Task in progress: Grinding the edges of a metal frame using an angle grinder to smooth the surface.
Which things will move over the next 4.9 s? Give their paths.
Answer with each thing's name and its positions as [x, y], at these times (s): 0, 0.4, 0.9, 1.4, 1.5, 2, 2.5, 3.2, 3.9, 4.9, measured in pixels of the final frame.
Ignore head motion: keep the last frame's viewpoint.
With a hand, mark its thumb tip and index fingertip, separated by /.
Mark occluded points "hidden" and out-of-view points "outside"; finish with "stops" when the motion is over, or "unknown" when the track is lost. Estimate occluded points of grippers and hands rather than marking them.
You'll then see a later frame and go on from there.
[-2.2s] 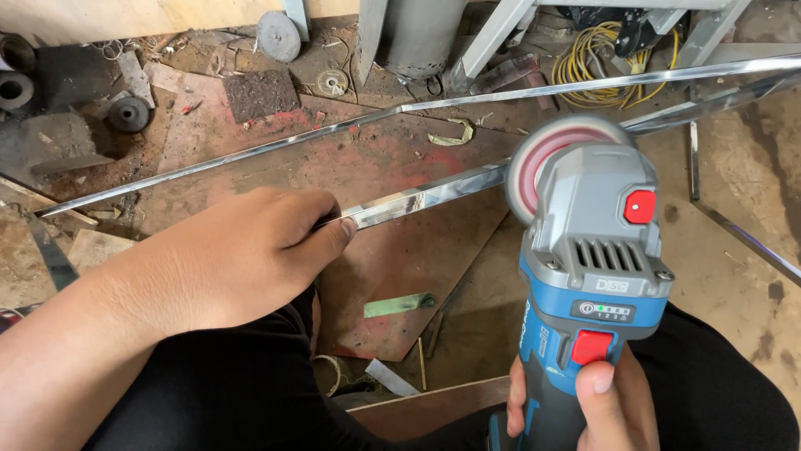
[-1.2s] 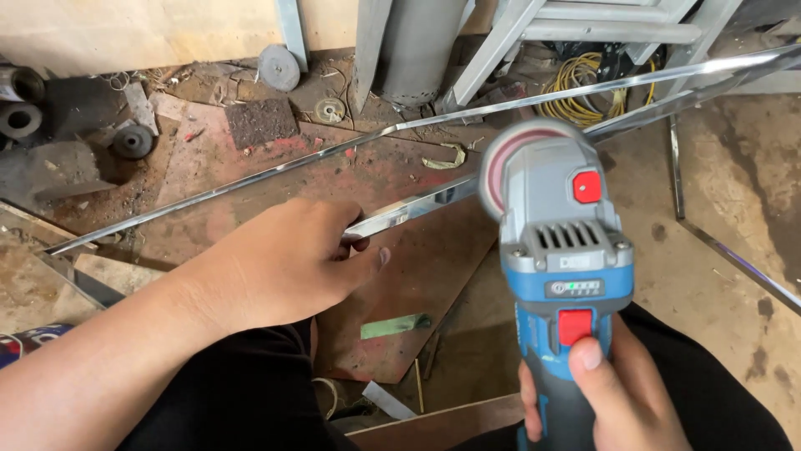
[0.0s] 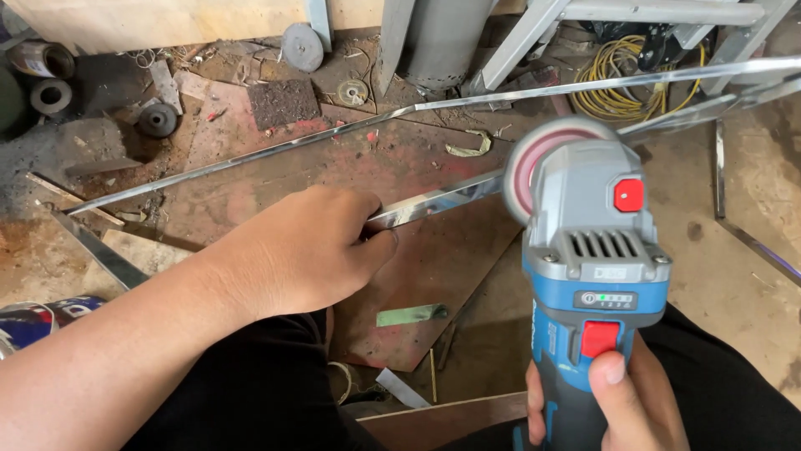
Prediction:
blue and grey angle grinder: [591, 273] [555, 287] [555, 284] [548, 285] [537, 288] [564, 275] [538, 285] [516, 303] [540, 291] [520, 297]
shiny metal tube frame: [451, 197] [440, 191] [443, 195] [437, 193] [432, 196] [444, 204] [433, 211] [421, 200] [433, 212] [417, 207]
left hand: [383, 232]/[346, 262] [381, 227]/[341, 259] [384, 230]/[349, 261] [385, 231]/[352, 259] [392, 236]/[355, 257] [392, 247]/[355, 256] [385, 255]/[348, 263] [384, 252]/[346, 255] [373, 262]/[340, 267] [367, 258]/[335, 264]
right hand: [605, 355]/[529, 339] [575, 377]/[510, 358] [569, 373]/[511, 353] [563, 377]/[505, 358] [556, 380]/[500, 361] [576, 360]/[515, 342] [554, 373]/[501, 353] [536, 394]/[490, 361] [551, 377]/[503, 363] [537, 384]/[491, 369]

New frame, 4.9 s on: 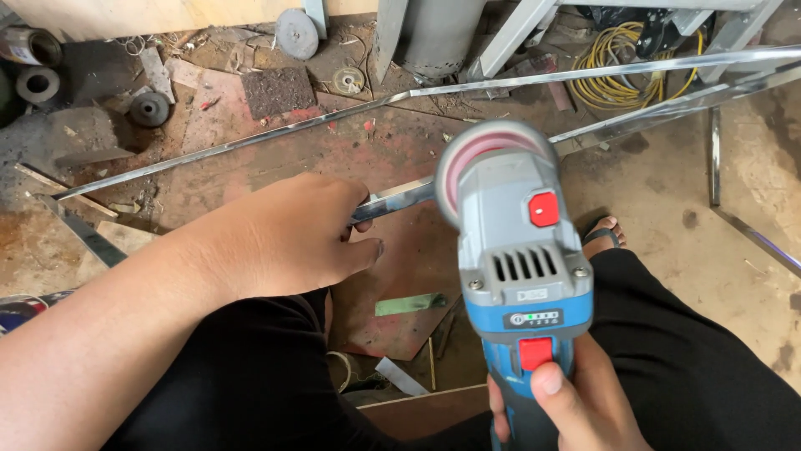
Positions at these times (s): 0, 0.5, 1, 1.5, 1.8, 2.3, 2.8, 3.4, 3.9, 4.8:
blue and grey angle grinder: [523, 281] [505, 285] [581, 260] [579, 260] [558, 265] [591, 256] [581, 258] [675, 249] [639, 258] [617, 261]
shiny metal tube frame: [419, 192] [410, 192] [438, 179] [439, 180] [441, 181] [447, 178] [449, 178] [448, 182] [449, 178] [445, 167]
left hand: [369, 243]/[336, 250] [373, 243]/[342, 243] [374, 243]/[338, 242] [377, 242]/[337, 242] [379, 243]/[333, 247] [379, 243]/[337, 243] [378, 242]/[332, 245] [377, 247]/[328, 251] [375, 253]/[324, 256] [369, 242]/[310, 251]
right hand: [542, 365]/[493, 353] [532, 373]/[489, 340] [595, 334]/[532, 327] [592, 330]/[530, 341] [575, 342]/[520, 338] [603, 322]/[538, 339] [588, 328]/[531, 329] [700, 327]/[582, 307] [660, 335]/[569, 345] [628, 332]/[553, 324]

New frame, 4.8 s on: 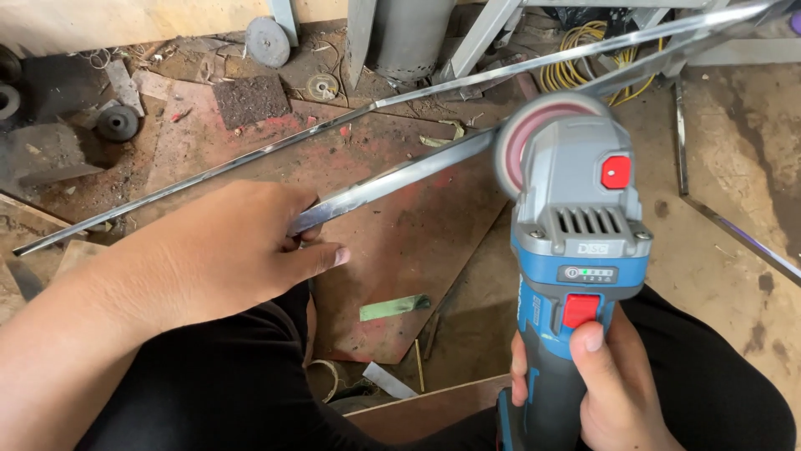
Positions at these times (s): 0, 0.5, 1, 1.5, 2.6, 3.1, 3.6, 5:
blue and grey angle grinder: [577, 256] [557, 262] [578, 253] [562, 259] [565, 259] [592, 262] [588, 274] [531, 288]
shiny metal tube frame: [411, 172] [405, 171] [404, 177] [404, 173] [404, 177] [410, 189] [422, 193] [398, 202]
left hand: [339, 250]/[279, 262] [333, 251]/[283, 259] [332, 249]/[278, 260] [322, 232]/[276, 263] [322, 230]/[273, 267] [312, 253]/[282, 272] [301, 263]/[265, 286] [301, 261]/[258, 289]
right hand: [587, 324]/[523, 320] [563, 328]/[513, 324] [589, 325]/[526, 318] [573, 326]/[517, 328] [578, 330]/[518, 319] [608, 342]/[533, 354] [617, 369]/[525, 389] [552, 380]/[489, 364]

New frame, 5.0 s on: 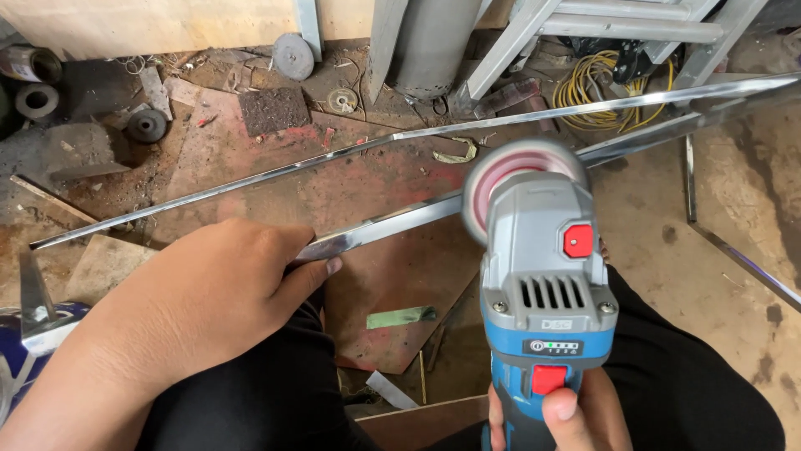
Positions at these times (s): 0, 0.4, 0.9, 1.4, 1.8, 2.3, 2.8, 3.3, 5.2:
blue and grey angle grinder: [543, 303] [566, 298] [569, 297] [570, 297] [549, 297] [540, 302] [668, 281] [657, 310] [594, 300]
shiny metal tube frame: [418, 215] [421, 213] [420, 213] [423, 212] [423, 214] [422, 214] [443, 227] [443, 244] [453, 239]
left hand: [324, 266]/[282, 290] [325, 263]/[283, 287] [323, 263]/[281, 286] [324, 264]/[281, 285] [323, 264]/[281, 285] [325, 267]/[288, 284] [339, 287]/[303, 286] [360, 303]/[318, 296] [359, 293]/[316, 300]
right hand: [562, 390]/[499, 375] [583, 381]/[518, 351] [584, 378]/[512, 358] [588, 378]/[514, 377] [577, 389]/[502, 374] [572, 396]/[500, 397] [702, 408]/[583, 339] [694, 423]/[564, 345] [533, 386]/[497, 352]

